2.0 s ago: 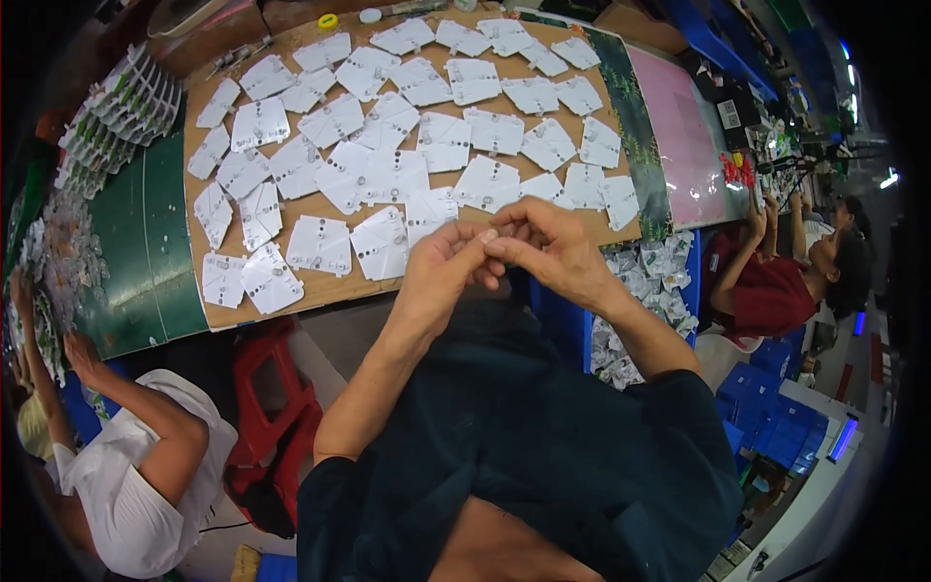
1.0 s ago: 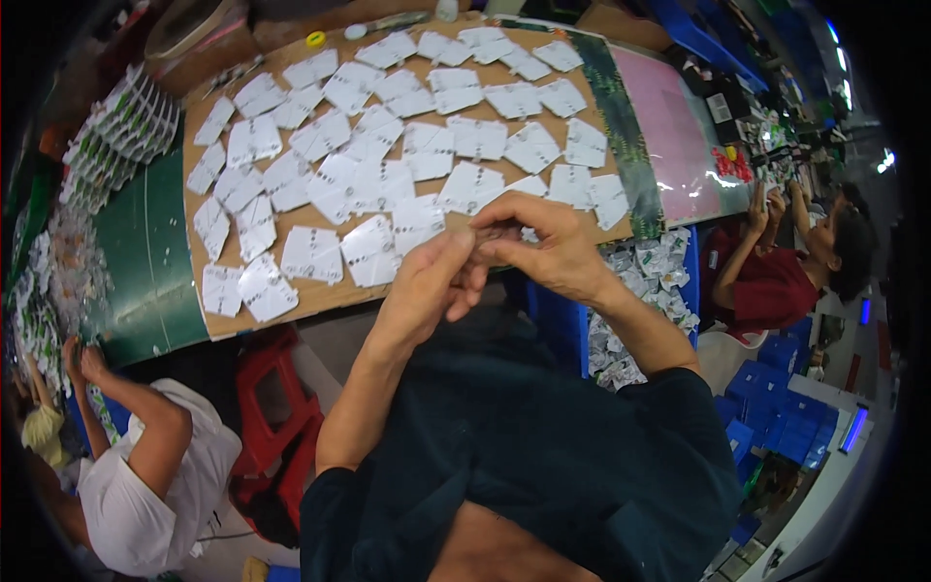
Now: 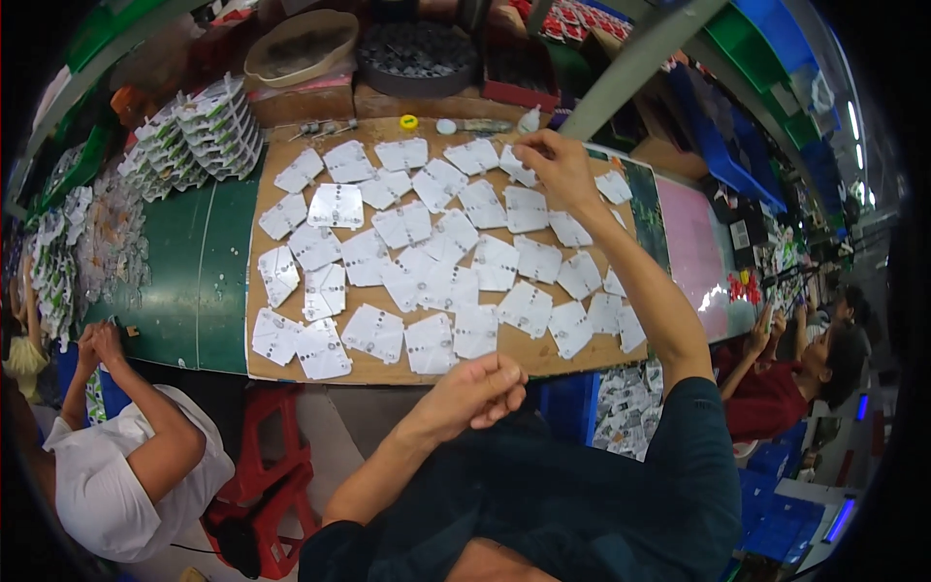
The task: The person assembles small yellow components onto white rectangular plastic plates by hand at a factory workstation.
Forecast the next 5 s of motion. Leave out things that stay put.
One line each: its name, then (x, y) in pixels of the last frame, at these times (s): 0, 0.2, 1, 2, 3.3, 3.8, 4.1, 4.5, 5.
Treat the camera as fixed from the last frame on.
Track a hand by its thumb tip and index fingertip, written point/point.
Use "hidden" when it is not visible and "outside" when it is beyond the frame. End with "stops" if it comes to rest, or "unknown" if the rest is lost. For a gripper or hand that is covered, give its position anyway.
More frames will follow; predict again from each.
left hand: (514, 370)/(524, 382) (509, 394)/(522, 398) (505, 393)/(518, 398) (539, 414)/(545, 413) (491, 383)/(506, 369) (490, 398)/(504, 389) (502, 405)/(512, 391) (540, 413)/(548, 409) (538, 399)/(538, 400)
right hand: (518, 155)/(518, 151) (464, 119)/(462, 112) (497, 124)/(503, 119) (607, 330)/(612, 324) (456, 120)/(455, 116) (456, 122)/(459, 118) (561, 183)/(557, 178) (637, 335)/(641, 329) (633, 333)/(636, 326)

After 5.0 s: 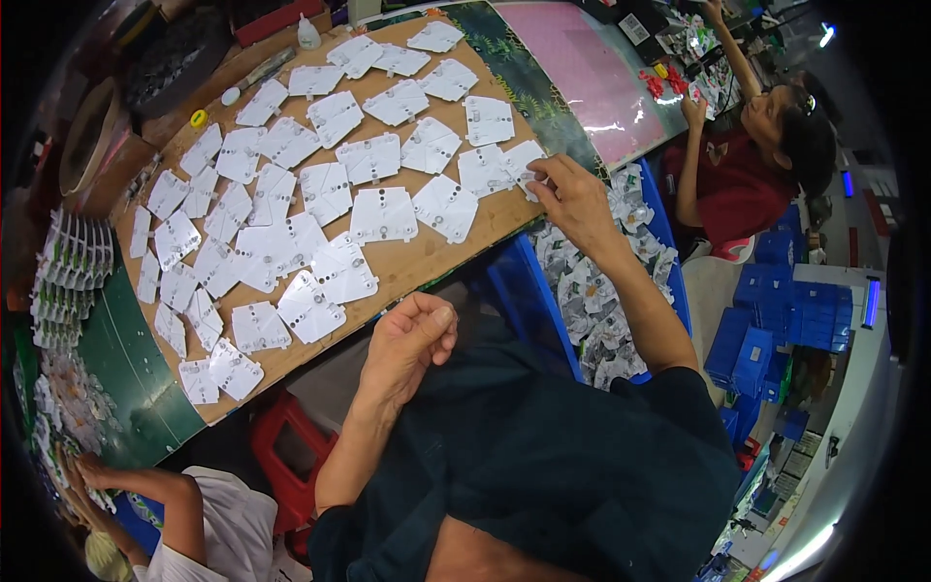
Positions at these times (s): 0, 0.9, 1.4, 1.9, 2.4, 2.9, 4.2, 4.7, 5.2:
left hand: (444, 311)/(449, 311) (399, 289)/(419, 285) (348, 290)/(368, 291) (315, 290)/(337, 286) (131, 145)/(140, 138) (96, 151)/(96, 140) unknown
right hand: (537, 180)/(538, 171) (436, 284)/(427, 275) (382, 286)/(364, 276) (319, 210)/(311, 212) unknown

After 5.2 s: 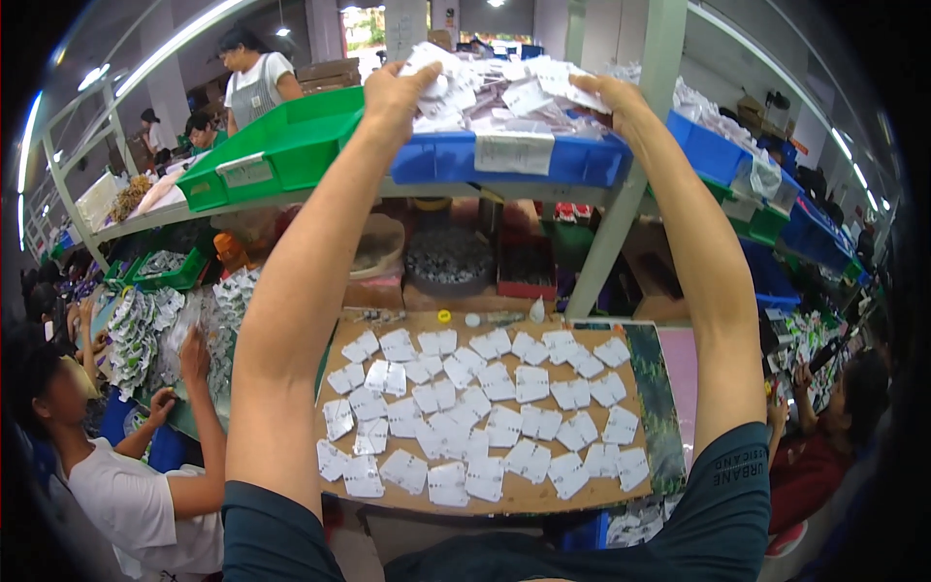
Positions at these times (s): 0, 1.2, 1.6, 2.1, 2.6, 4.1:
small bunch of white plastic plates: (432, 76) (432, 379) (434, 406) (422, 398) (394, 387) (447, 382)
large bunch of white plastic plates: (567, 84) (611, 242) (539, 394) (537, 416) (537, 414) (522, 413)
left hand: (440, 65)/(429, 63) (428, 377)/(421, 360) (431, 402)/(423, 385) (422, 398)/(404, 375) (385, 380)/(386, 358) (496, 392)/(500, 390)
right hand: (568, 79)/(574, 84) (623, 225)/(607, 222) (569, 387)/(562, 382) (559, 411)/(562, 395) (562, 412)/(566, 394) (545, 424)/(548, 400)

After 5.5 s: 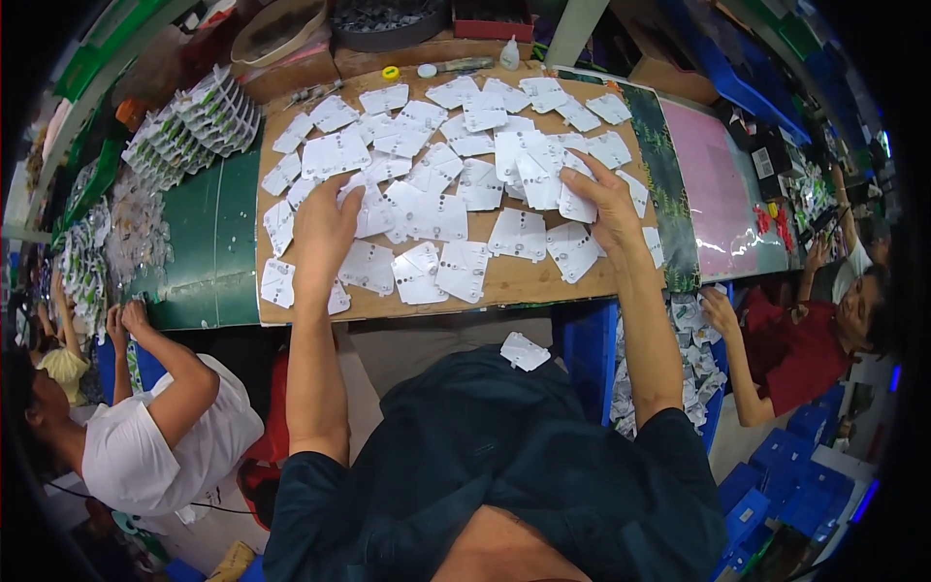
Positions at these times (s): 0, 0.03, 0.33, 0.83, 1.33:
large bunch of white plastic plates: (541, 172) (539, 171) (500, 193) (463, 202) (428, 318)
left hand: (359, 190)/(350, 183) (355, 193)/(345, 184) (487, 187)/(491, 175) (452, 209)/(463, 189) (409, 332)/(425, 300)
right hand: (565, 176)/(562, 153) (563, 175)/(559, 152) (527, 189)/(522, 161) (557, 103)/(557, 86) (520, 374)/(522, 350)

